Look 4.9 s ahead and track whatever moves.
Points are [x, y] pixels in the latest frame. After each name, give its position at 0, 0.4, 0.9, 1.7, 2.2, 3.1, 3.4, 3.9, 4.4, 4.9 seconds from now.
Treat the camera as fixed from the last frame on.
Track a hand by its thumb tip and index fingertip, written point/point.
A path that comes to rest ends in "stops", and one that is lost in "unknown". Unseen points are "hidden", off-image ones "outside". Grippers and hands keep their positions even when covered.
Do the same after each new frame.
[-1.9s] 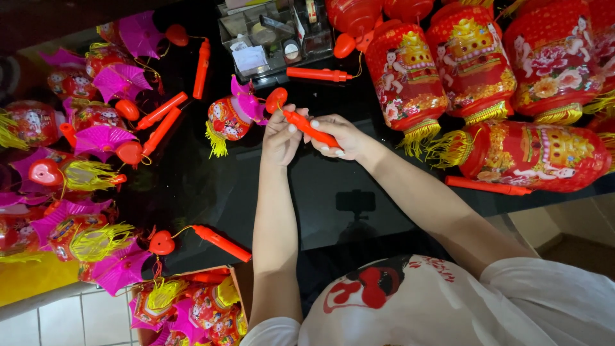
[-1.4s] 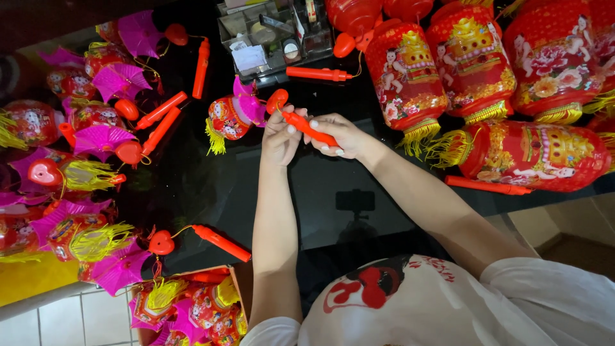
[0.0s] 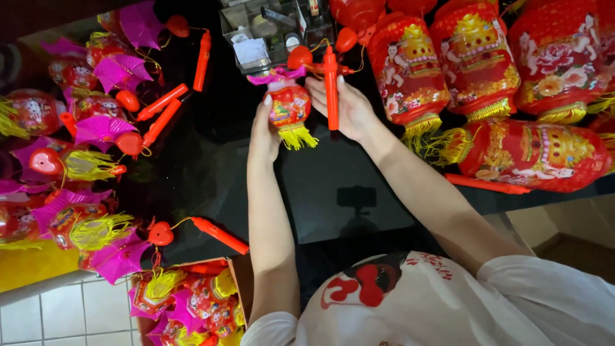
small red lantern with pink canopy and yellow tassel: [288, 104] [295, 103] [320, 165] [318, 217] [323, 175] [318, 171] [290, 155] [232, 157] stops
red plastic lantern handle: [332, 89] [326, 93] [349, 148] [374, 195] [366, 167] [344, 144] [325, 132] [334, 126] [312, 113] [312, 111]
left hand: [269, 96]/[273, 92] [286, 102]/[280, 93] [317, 195]/[307, 155] [306, 228]/[326, 188] [304, 189]/[324, 172] [311, 182]/[309, 165] [272, 158]/[264, 160] [322, 104]/[327, 95] [289, 106]/[296, 97] [282, 106]/[289, 97]
right hand: [338, 76]/[316, 85] [329, 85]/[319, 83] [361, 175]/[352, 171] [379, 194]/[359, 188] [370, 161]/[355, 156] [342, 142]/[335, 130] [321, 124]/[315, 117] [328, 118]/[318, 113] [325, 123]/[318, 109] [336, 116]/[333, 103]

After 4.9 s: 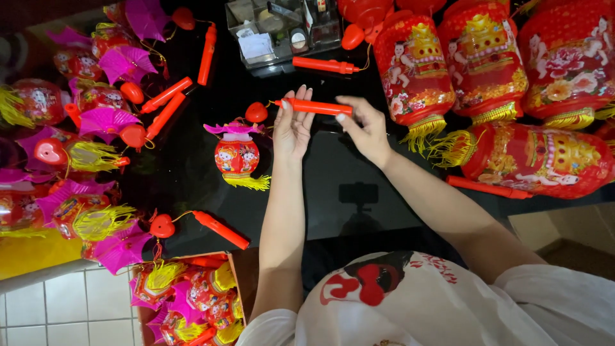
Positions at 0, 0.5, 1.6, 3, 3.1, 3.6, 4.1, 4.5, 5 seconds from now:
red plastic lantern handle: [317, 108] [315, 109] [320, 106] [335, 85] [336, 82] [310, 114] [327, 97] [345, 116] [322, 122]
pair of blue and white batteries: hidden hidden hidden [321, 118] [319, 119] [311, 110] [323, 106] [335, 102] [340, 96]
left hand: [287, 103]/[294, 93] [290, 103]/[296, 94] [291, 101]/[297, 91] [303, 98]/[314, 99] [299, 97]/[310, 98] [281, 98]/[295, 96] [301, 98]/[303, 86] [303, 103]/[306, 92] [289, 102]/[294, 94]
right hand: [341, 114]/[339, 101] [342, 112]/[337, 112] [344, 109]/[342, 98] [357, 61]/[359, 40] [353, 65]/[355, 44] [303, 123]/[297, 101] [322, 104]/[330, 68] [331, 111]/[333, 92] [339, 134]/[334, 129]

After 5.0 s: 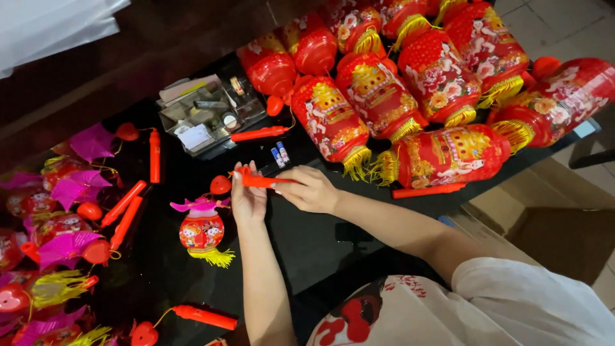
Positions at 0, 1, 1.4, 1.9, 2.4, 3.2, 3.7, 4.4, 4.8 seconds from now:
small red lantern with pink canopy and yellow tassel: [202, 229] [202, 229] [202, 229] [202, 229] [202, 229] [202, 229] [202, 229] [223, 234] outside
red plastic lantern handle: [267, 182] [267, 177] [270, 176] [270, 175] [261, 172] [260, 176] [278, 178] [263, 195] outside
left hand: [236, 174]/[240, 165] [246, 175]/[240, 161] [248, 176]/[242, 162] [250, 175]/[243, 161] [253, 174]/[243, 161] [257, 179]/[246, 165] [268, 183]/[258, 168] [246, 239]/[209, 237] outside
right hand: [279, 189]/[273, 187] [279, 186]/[279, 173] [281, 178]/[278, 176] [279, 180]/[279, 178] [275, 181]/[271, 171] [271, 183]/[267, 180] [282, 172]/[278, 180] [262, 210]/[250, 201] outside

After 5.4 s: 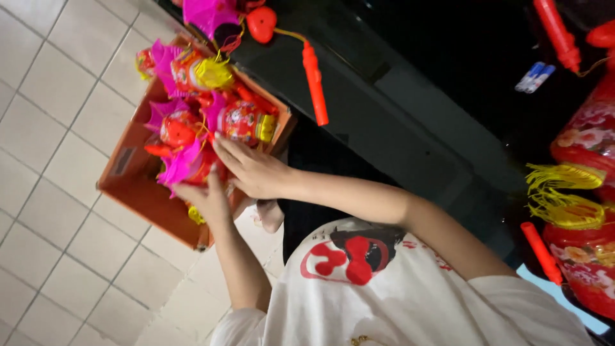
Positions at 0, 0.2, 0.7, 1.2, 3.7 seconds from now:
small red lantern with pink canopy and yellow tassel: [197, 168] [196, 170] [214, 180] stops
red plastic lantern handle: [219, 165] [232, 166] stops
left hand: [216, 169]/[171, 175] [212, 180]/[168, 188] [408, 11]/outside outside [543, 10]/outside
right hand: [233, 178]/[213, 145] [258, 161]/[247, 145] [471, 47]/[496, 31] [473, 40]/[497, 20] [539, 89]/[537, 93]

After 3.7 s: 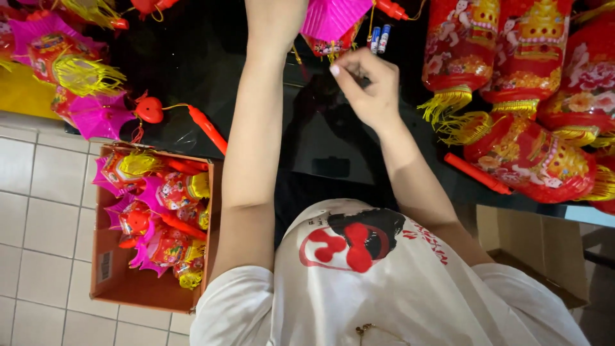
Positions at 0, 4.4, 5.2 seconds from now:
small red lantern with pink canopy and yellow tassel: [332, 23] [347, 64] [334, 58]
left hand: [297, 15]/[289, 7] [328, 87]/[336, 62] [310, 39]/[325, 21]
right hand: [338, 64]/[339, 68] [450, 21]/[439, 3] [382, 91]/[366, 81]

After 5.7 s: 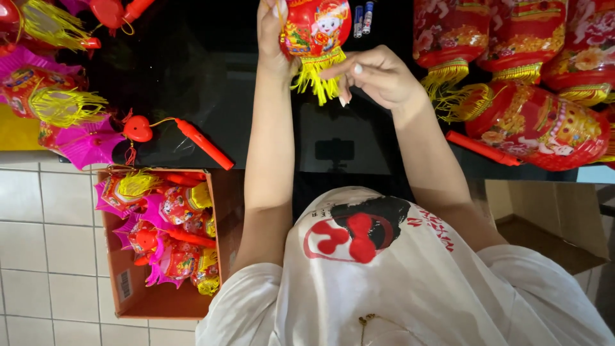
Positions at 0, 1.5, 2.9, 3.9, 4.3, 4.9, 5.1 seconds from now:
small red lantern with pink canopy and yellow tassel: [316, 24] outside [306, 6] [319, 16] [328, 16] [373, 5] [399, 12]
left hand: [281, 13]/[282, 12] outside outside [278, 10]/outside [292, 7]/outside [357, 17]/outside [301, 30]/outside
right hand: [350, 71]/[329, 72] [317, 49]/[328, 60] [349, 58]/[342, 55] [367, 74]/[360, 66] [342, 78]/[325, 78] [355, 50]/outside [393, 62]/outside

